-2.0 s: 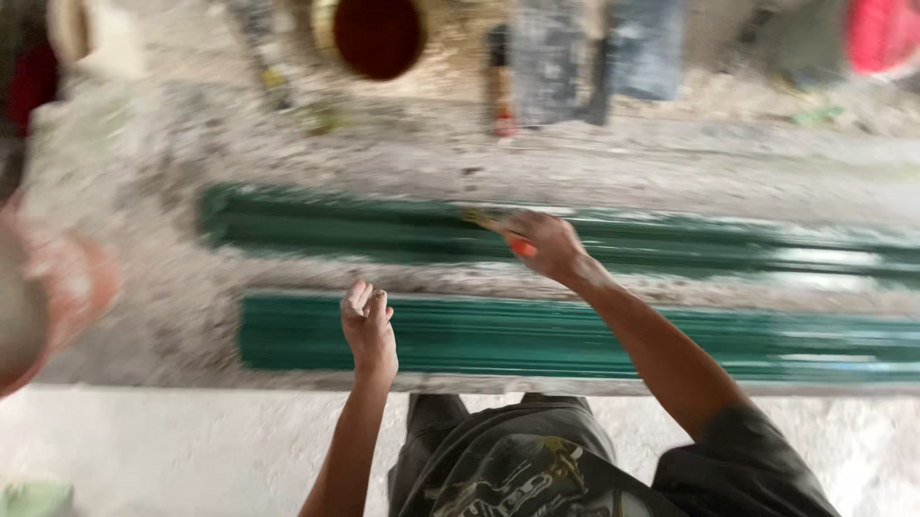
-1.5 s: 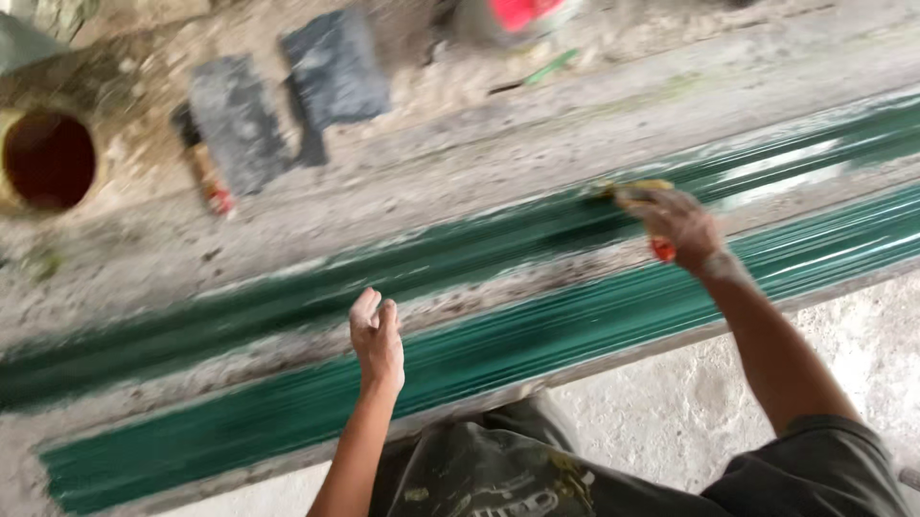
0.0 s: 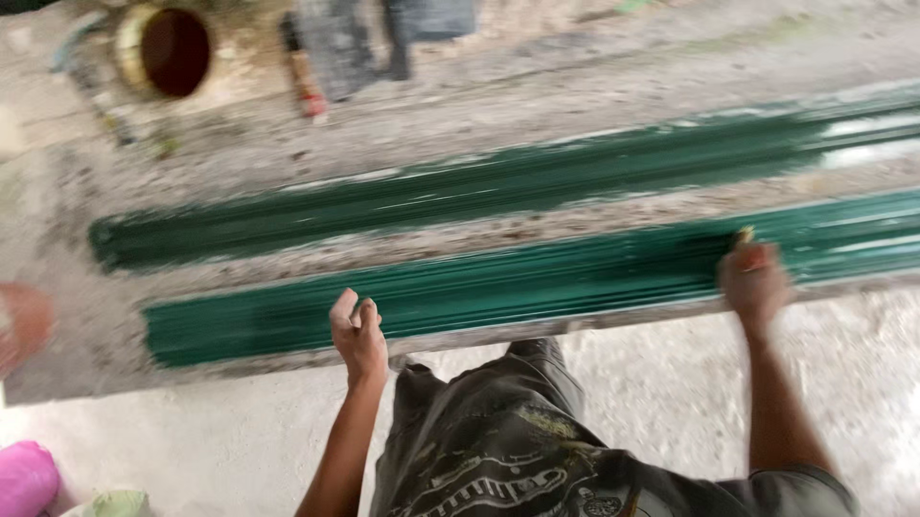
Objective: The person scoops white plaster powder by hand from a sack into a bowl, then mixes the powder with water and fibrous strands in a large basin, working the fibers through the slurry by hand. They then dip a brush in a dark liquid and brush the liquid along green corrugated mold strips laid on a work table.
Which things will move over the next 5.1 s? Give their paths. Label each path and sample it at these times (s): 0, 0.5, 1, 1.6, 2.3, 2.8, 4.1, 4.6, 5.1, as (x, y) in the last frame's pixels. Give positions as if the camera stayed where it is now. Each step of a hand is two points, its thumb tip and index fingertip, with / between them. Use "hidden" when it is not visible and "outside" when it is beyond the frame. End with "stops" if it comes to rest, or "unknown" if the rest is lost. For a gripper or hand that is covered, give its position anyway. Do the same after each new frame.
paintbrush with yellow handle and red tip: (747, 247) (308, 276) (283, 299) (243, 76) (146, 27) (146, 27) hidden hidden hidden
left hand: (366, 299)/(347, 287) (226, 412)/(219, 403) (223, 423)/(219, 415) (176, 320)/(175, 311) (161, 334)/(161, 330) (163, 396)/(165, 394) outside outside outside
right hand: (729, 241)/(747, 243) (298, 275)/(317, 270) (291, 298)/(290, 283) (258, 75)/(263, 78) (56, 95)/(52, 79) (6, 164)/(22, 159) outside outside outside

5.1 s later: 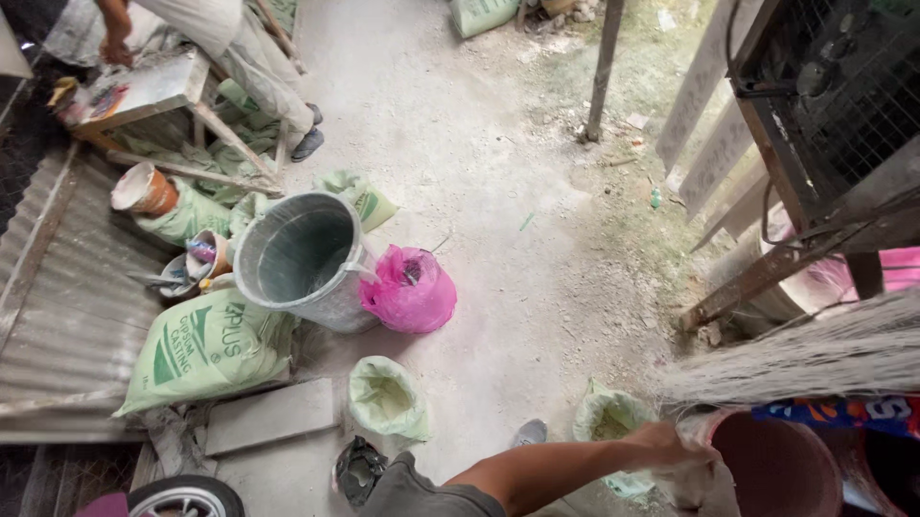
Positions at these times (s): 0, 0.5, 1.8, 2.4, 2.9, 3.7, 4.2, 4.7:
small cream plastic scoop container: (690, 480) (655, 495) outside outside outside outside outside outside
left hand: (732, 458)/(682, 469) (684, 478)/(652, 467) (703, 515)/outside outside outside outside outside outside
right hand: (691, 428)/(699, 435) (690, 482)/(666, 478) outside outside outside outside outside outside

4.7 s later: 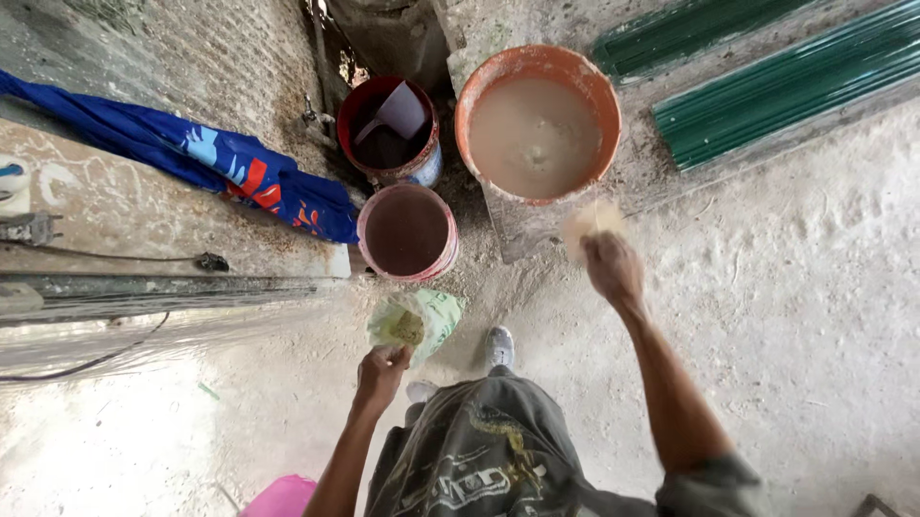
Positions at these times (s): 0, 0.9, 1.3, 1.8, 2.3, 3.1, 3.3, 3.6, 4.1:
small cream plastic scoop container: (594, 228) (491, 301) (442, 353) (448, 388) (532, 397) (557, 345) (563, 344) (564, 328) (580, 270)
left hand: (414, 346)/(401, 349) (503, 310)/(449, 293) (451, 349)/(407, 345) (449, 391)/(418, 403) (534, 389)/(495, 415) (569, 340)/(522, 373) (572, 336)/(524, 370) (573, 322)/(523, 352) (591, 265)/(532, 286)
right hand: (588, 235)/(586, 243) (522, 290)/(507, 300) (572, 184)/(602, 163) (460, 388)/(436, 372) (666, 138)/(697, 115) (612, 232)/(611, 203) (622, 195)/(644, 160) (601, 195)/(613, 151) (648, 153)/(686, 120)

